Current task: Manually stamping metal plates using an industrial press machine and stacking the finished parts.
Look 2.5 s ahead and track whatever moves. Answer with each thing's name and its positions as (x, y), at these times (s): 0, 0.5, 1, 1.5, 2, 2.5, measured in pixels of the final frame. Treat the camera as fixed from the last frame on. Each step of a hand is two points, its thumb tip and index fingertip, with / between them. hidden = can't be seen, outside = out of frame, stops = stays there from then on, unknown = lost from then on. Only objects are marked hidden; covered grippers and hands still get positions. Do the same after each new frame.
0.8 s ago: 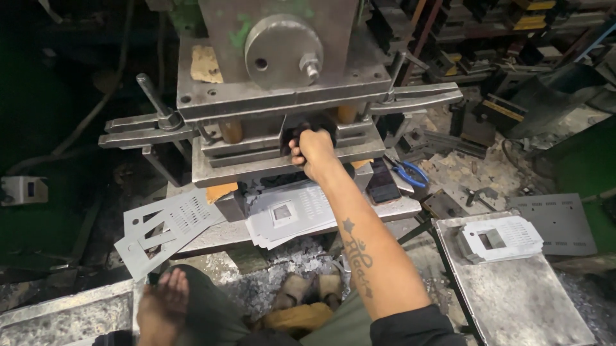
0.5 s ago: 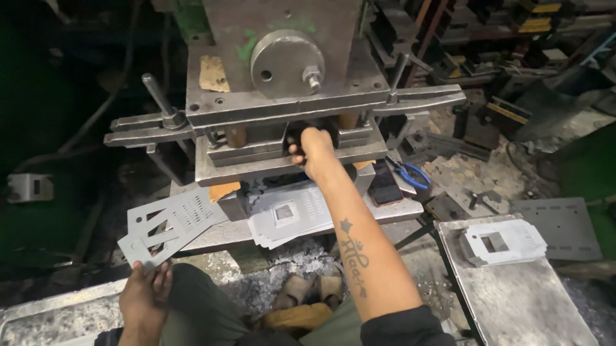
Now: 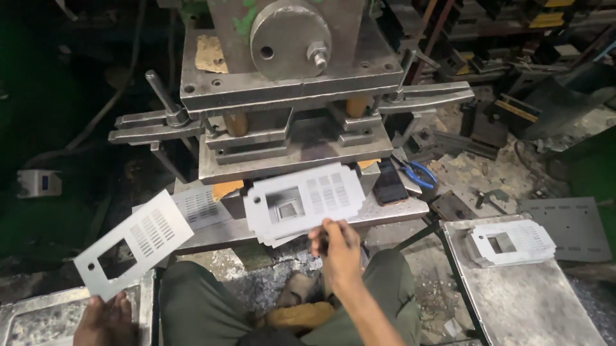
gray perforated metal plate: (304, 199) (301, 211) stops
gray perforated metal plate: (134, 245) (291, 170) (313, 130) (316, 127) (316, 128) (320, 130)
left hand: (94, 300)/(106, 291) (229, 194)/(240, 194) (251, 212)/(262, 207) (200, 269)/(215, 267) (217, 292)/(229, 288) (186, 292)/(194, 292)
right hand: (325, 219)/(322, 221) (314, 208)/(306, 216) (310, 134)/(307, 134) (300, 136)/(294, 138) (313, 139)/(306, 128) (315, 143)/(308, 135)

